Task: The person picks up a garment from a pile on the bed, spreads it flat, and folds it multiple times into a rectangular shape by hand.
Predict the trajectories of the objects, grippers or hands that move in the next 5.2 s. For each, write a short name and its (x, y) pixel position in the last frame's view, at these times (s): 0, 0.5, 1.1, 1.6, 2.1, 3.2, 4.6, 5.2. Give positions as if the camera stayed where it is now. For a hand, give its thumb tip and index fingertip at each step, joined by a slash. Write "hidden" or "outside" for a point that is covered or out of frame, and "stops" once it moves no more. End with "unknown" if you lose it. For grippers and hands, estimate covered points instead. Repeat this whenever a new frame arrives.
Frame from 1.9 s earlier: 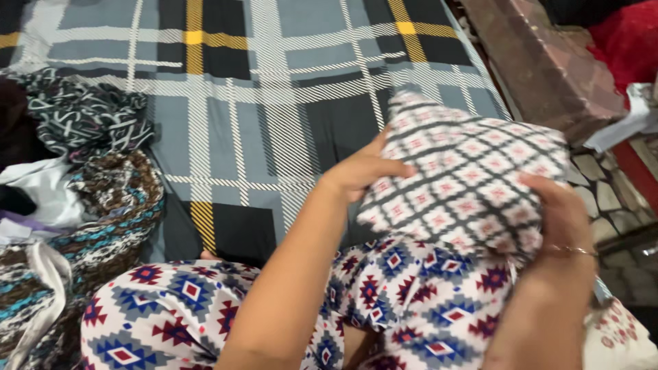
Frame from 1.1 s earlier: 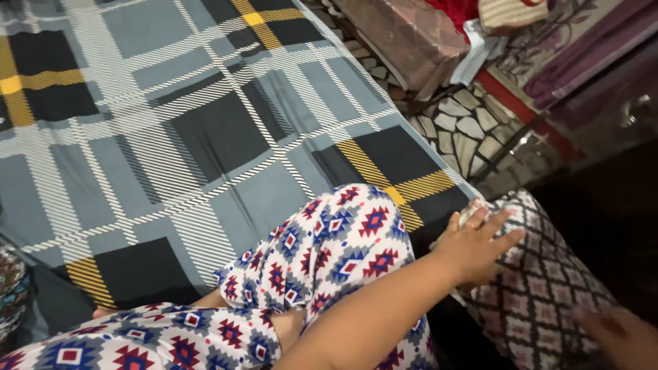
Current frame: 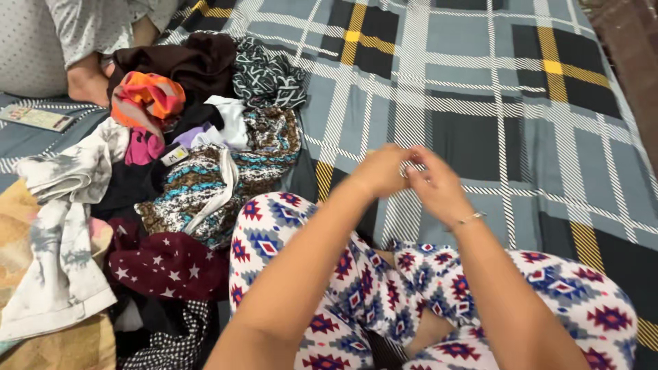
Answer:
brown, white and turquoise striped pants: (221, 180) (218, 184) (232, 168) (224, 174) (243, 171) (476, 199) (411, 134) (387, 144)
left hand: (414, 181)/(416, 161) (298, 157)/(284, 155) (315, 126)/(317, 115) (300, 149)/(265, 108) (295, 135)/(291, 130) (327, 200)/(318, 174) (398, 166)/(404, 172) (361, 195)/(347, 165)
right hand: (410, 172)/(412, 151) (385, 211)/(385, 199) (375, 211)/(376, 196) (375, 212)/(376, 199) (369, 207)/(369, 194) outside (475, 214)/(469, 211) (446, 217)/(464, 225)

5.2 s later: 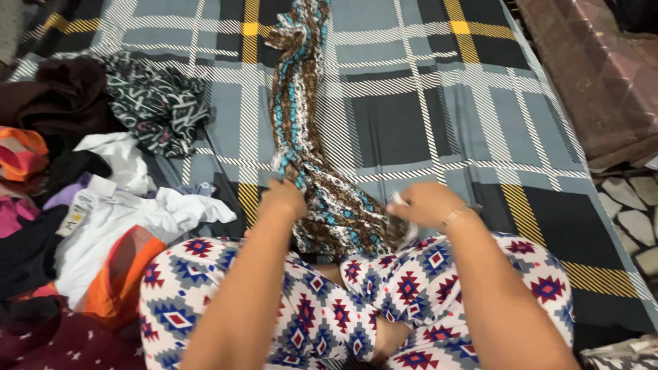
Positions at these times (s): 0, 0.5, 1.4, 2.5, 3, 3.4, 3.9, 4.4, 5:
brown, white and turquoise striped pants: (308, 154) (313, 157) (348, 171) (348, 149) (348, 142) (347, 133) (338, 138) (333, 160) (294, 158)
left hand: (302, 206)/(280, 176) (305, 173)/(290, 164) (234, 190)/(224, 186) (316, 216)/(295, 216) (318, 171)/(313, 176) (365, 197)/(367, 188) (366, 224)/(377, 197) (360, 283)/(393, 281) (356, 289)/(379, 295)
right hand: (390, 211)/(410, 212) (351, 185)/(351, 176) (475, 160)/(474, 164) (407, 219)/(436, 203) (413, 227)/(429, 183) (367, 226)/(371, 173) (396, 172)/(401, 153) (404, 136)/(410, 140) (345, 155)/(346, 154)

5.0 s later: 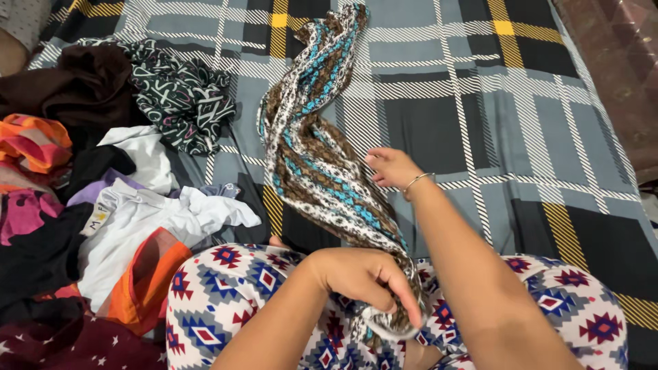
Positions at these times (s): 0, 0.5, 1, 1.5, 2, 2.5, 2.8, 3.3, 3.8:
brown, white and turquoise striped pants: (324, 164) (325, 166) (466, 175) (399, 180) (395, 183) (394, 184) (397, 186) (366, 180) (331, 183)
left hand: (387, 313)/(413, 322) (336, 268)/(353, 271) (270, 164)/(284, 169) (369, 245)/(349, 228) (361, 212)/(355, 194) (375, 225)/(366, 215) (359, 200)/(362, 181) (285, 169)/(295, 155) (195, 146)/(213, 130)
right hand: (369, 158)/(368, 157) (375, 165)/(377, 177) (538, 195)/(515, 185) (381, 215)/(377, 215) (394, 208)/(389, 206) (389, 202)/(383, 203) (401, 205)/(408, 199) (432, 187)/(440, 173) (416, 193)/(422, 183)

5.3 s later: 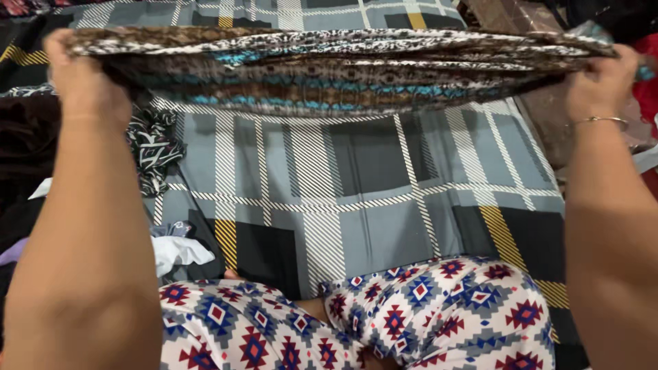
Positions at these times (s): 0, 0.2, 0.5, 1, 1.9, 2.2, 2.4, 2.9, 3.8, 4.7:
brown, white and turquoise striped pants: (339, 70) (330, 131) (342, 184) (340, 195) (311, 210) (314, 208) (314, 207) (316, 200) (312, 207) (316, 200)
left hand: (95, 48)/(81, 33) (116, 151)/(121, 134) (157, 218)/(166, 211) (259, 231)/(249, 206) (258, 169)/(247, 155) (320, 168)/(320, 159) (317, 165)/(316, 156) (307, 139)/(305, 142) (316, 164)/(316, 162) (329, 150)/(323, 132)
right hand: (572, 82)/(584, 69) (542, 151)/(545, 150) (515, 215)/(527, 212) (530, 187)/(539, 190) (533, 179)/(552, 173) (534, 182)/(545, 178) (547, 172)/(556, 169) (576, 154)/(583, 154) (534, 175)/(544, 166) (547, 160)/(557, 154)

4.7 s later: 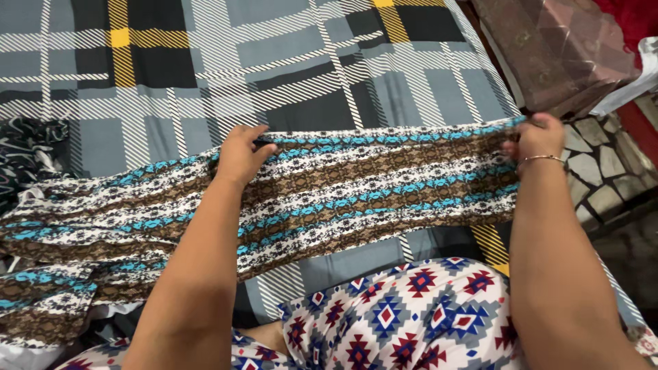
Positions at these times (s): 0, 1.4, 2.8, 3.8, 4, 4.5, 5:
brown, white and turquoise striped pants: (269, 208) (264, 197) (253, 182) (253, 188) (252, 194) (251, 205) (255, 202)
left hand: (275, 149)/(264, 127) (277, 151)/(271, 133) (287, 242)/(285, 237) (288, 247)/(284, 244) (289, 259)/(282, 255) (244, 263)/(235, 249) (226, 258)/(234, 252)
right hand: (523, 126)/(533, 118) (531, 101)/(539, 91) (525, 170)/(535, 163) (501, 189)/(499, 180) (511, 187)/(509, 184) (397, 213)/(379, 200) (301, 245)/(298, 239)

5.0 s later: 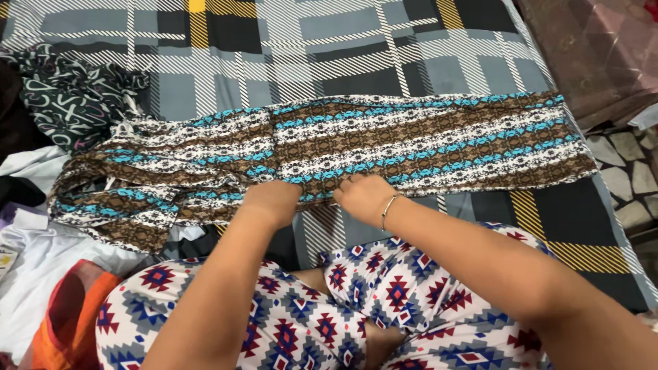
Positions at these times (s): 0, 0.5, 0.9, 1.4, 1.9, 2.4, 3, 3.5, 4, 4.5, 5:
brown, white and turquoise striped pants: (314, 159) (314, 162) (315, 159) (322, 161) (335, 162) (339, 156) (325, 156) (311, 163) (312, 168) (311, 166) (320, 168)
left hand: (284, 205)/(289, 203) (298, 206)/(290, 204) (296, 109)/(301, 102) (317, 102)/(319, 94) (367, 108)/(364, 102) (371, 99)/(366, 88) (384, 123)/(377, 112) (403, 221)/(407, 187) (385, 207)/(386, 195) (383, 231)/(383, 229) (294, 187)/(299, 169)
right hand: (349, 204)/(347, 198) (371, 220)/(367, 213) (343, 218)/(345, 214) (359, 185)/(359, 181) (482, 108)/(487, 107) (443, 117)/(463, 92) (433, 105)/(458, 78) (402, 126)/(408, 100) (405, 139)/(414, 111) (390, 180)/(394, 127) (342, 179)/(330, 149)

